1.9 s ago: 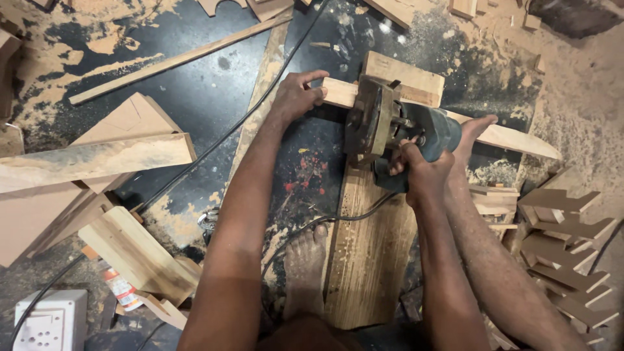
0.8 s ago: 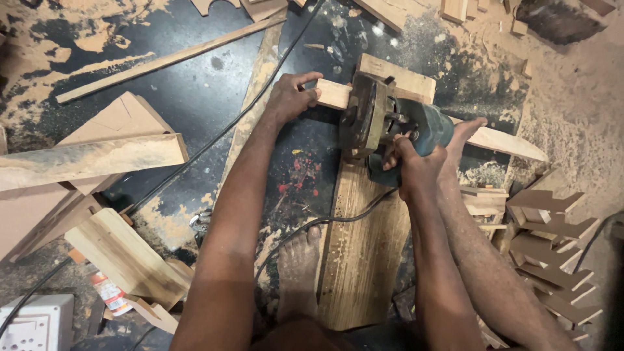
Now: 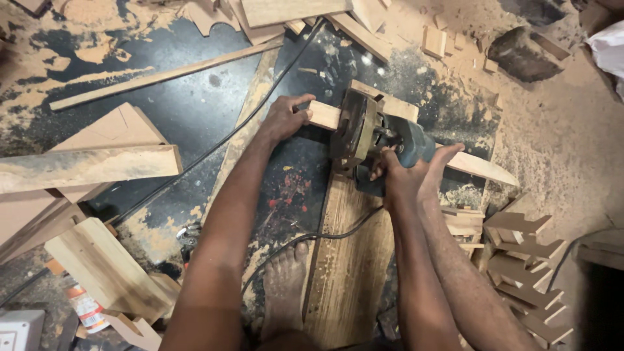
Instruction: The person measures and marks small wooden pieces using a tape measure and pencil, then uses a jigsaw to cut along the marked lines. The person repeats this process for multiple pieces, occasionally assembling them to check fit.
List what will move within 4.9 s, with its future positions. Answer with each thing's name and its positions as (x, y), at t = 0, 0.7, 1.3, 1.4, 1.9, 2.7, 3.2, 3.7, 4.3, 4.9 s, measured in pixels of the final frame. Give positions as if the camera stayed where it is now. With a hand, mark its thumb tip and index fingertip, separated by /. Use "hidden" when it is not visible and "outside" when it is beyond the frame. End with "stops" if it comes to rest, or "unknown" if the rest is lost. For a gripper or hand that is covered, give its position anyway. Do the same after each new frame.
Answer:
handheld circular saw: (378, 141) (378, 134) (328, 134) (310, 126) (256, 111) (275, 83) stops
small wooden block: (324, 115) (308, 122) (238, 70) (190, 54) (155, 63) (295, 123) (355, 155) (372, 174) (437, 213) (417, 221)
notched wooden holder with brownish base: (462, 227) (462, 227) (462, 227) (462, 227) (462, 227) (462, 227) (462, 227) (446, 226) (430, 194) (412, 187)
left hand: (312, 112)/(314, 95) (293, 124)/(295, 102) (218, 95)/(206, 58) (171, 87)/(155, 41) (140, 92)/(123, 44) (274, 141)/(272, 105) (334, 168)/(338, 133) (362, 190)/(367, 159) (420, 222)/(433, 199) (397, 211)/(420, 208)
right hand: (420, 144)/(397, 145) (432, 138)/(407, 131) (359, 130)/(366, 130) (337, 120)/(344, 122) (300, 81)/(298, 88) (359, 103)/(312, 106) (390, 194)/(365, 178) (430, 231)/(472, 239) (420, 226)/(439, 205) (409, 231)/(404, 201)

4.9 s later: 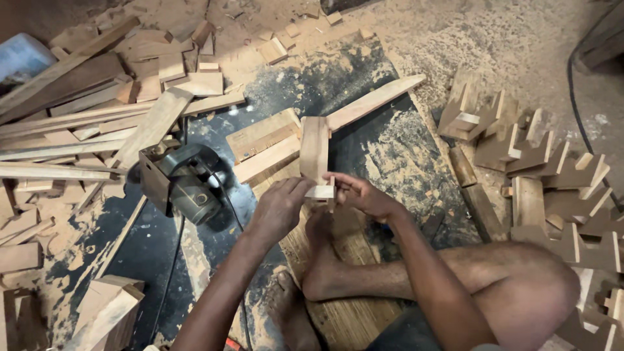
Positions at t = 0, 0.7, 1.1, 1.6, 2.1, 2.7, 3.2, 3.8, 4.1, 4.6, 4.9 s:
small wooden block: (320, 193) (321, 193) (324, 193) (325, 192) (322, 189) (329, 183) (334, 178) stops
left hand: (299, 199)/(312, 183) (299, 205)/(312, 180) (312, 207)/(312, 181) (309, 200)/(312, 179) (322, 202)/(309, 181) (312, 191)/(305, 180) (322, 197)/(317, 184) (327, 193)/(315, 184) (327, 194)/(315, 182) (318, 181)/(316, 175) (318, 184)/(315, 177)
right hand: (337, 200)/(325, 178) (331, 192)/(328, 187) (339, 190)/(330, 185) (335, 192)/(335, 186) (330, 189)/(339, 187) (327, 185)/(338, 180) (338, 185)/(345, 177) (329, 192)/(335, 189) (326, 192)/(329, 199) (321, 184)/(323, 186) (321, 182)/(326, 179)

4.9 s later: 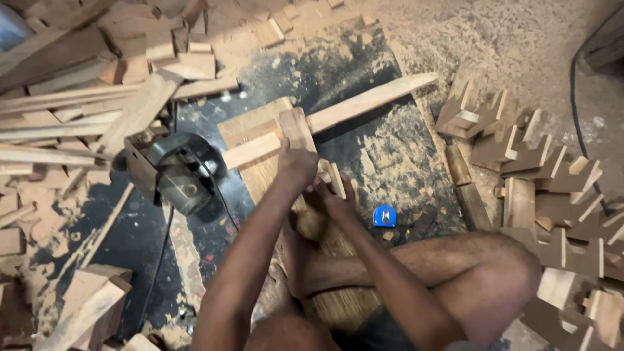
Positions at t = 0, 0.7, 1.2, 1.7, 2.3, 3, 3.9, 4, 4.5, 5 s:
small wooden block: (325, 173) (324, 174) (323, 173) (322, 173) (319, 170) (314, 166) (346, 205) (337, 216) hidden hidden
notched wooden holder with brownish base: (305, 151) (305, 149) (303, 147) (303, 148) (303, 156) (309, 162) (332, 217) (321, 226) (326, 237) (326, 247)
left hand: (311, 178)/(309, 170) (313, 169)/(309, 168) (312, 163)/(310, 165) (307, 185)/(306, 167) (315, 175)/(309, 169) (265, 134)/(290, 162) (340, 232)/(317, 163) (339, 253)/(329, 175) (350, 269)/(328, 194) (353, 277)/(325, 203)
right hand: (315, 177)/(320, 174) (314, 175)/(317, 171) (312, 169)/(318, 167) (312, 173)/(313, 171) (314, 165)/(313, 165) (339, 187)/(337, 161) (340, 214)/(341, 199) (336, 224)/(338, 202) (340, 235)/(330, 210) (332, 245)/(330, 223)

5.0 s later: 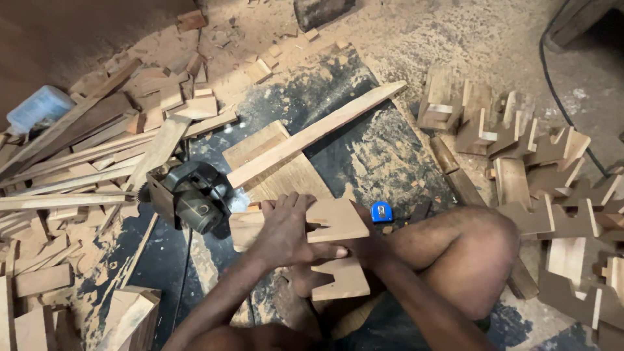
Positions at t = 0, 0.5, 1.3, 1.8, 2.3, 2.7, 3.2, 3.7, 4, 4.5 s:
small wooden block: hidden hidden hidden (321, 246) (338, 242) (360, 249) (380, 231) (444, 237) outside hidden
notched wooden holder with brownish base: (317, 239) (317, 236) (311, 241) (308, 246) (330, 247) (363, 243) (382, 233) (418, 230) outside outside
left hand: (342, 261)/(313, 202) (339, 255)/(304, 213) (331, 256)/(308, 209) (326, 256)/(310, 209) (324, 272)/(311, 195) (314, 252)/(329, 192) (318, 266)/(330, 185) (340, 249)/(341, 180) (301, 188)/(298, 169) unknown
right hand: (322, 236)/(317, 217) (312, 228)/(317, 220) (315, 226)/(316, 211) (324, 236)/(324, 209) (341, 224)/(335, 207) (353, 218)/(344, 200) (396, 224)/(382, 207) (466, 243)/(453, 224) outside outside

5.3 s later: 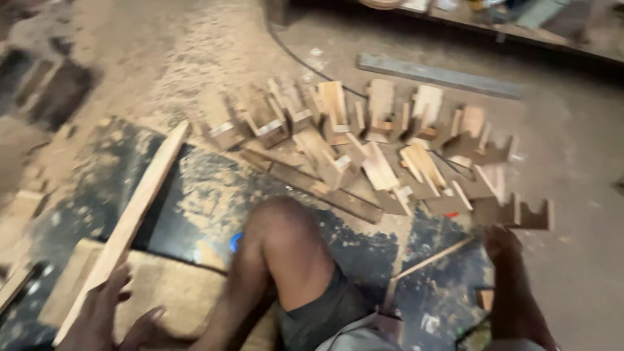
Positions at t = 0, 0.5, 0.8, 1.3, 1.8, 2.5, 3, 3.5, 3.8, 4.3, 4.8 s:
notched wooden holder with pale yellow base: hidden hidden hidden outside outside outside outside outside (45, 350) (55, 331) (73, 327)
left hand: (154, 309)/(121, 268) (52, 307)/(29, 281) outside outside outside outside outside outside/(13, 336) outside outside outside
right hand: (527, 224)/(531, 241) (229, 337)/(216, 274) outside outside (163, 205)/(173, 199) (164, 258)/(163, 251) (79, 344)/(54, 328) (119, 311)/(98, 283) (154, 265)/(141, 248) (162, 270)/(157, 253) (172, 283)/(169, 264)

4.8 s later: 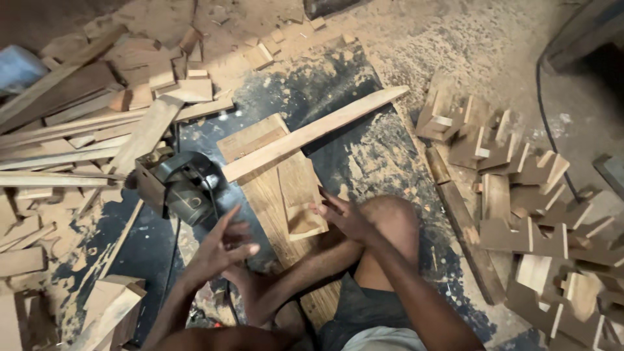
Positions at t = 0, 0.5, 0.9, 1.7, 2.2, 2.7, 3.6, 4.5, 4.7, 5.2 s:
blue tape measure: hidden hidden hidden hidden hidden hidden (351, 205) (304, 199) (291, 200) (254, 209)
left hand: (251, 250)/(235, 207) (284, 226)/(271, 194) (274, 213)/(268, 189) unknown
right hand: (320, 208)/(319, 189) (358, 197)/(356, 183) (407, 219)/(419, 202) (400, 209)/(417, 195) (435, 233)/(447, 232) (377, 228)/(385, 216) (369, 193)/(352, 190) (308, 200)/(307, 184) (298, 214)/(307, 180) (304, 210)/(301, 188)

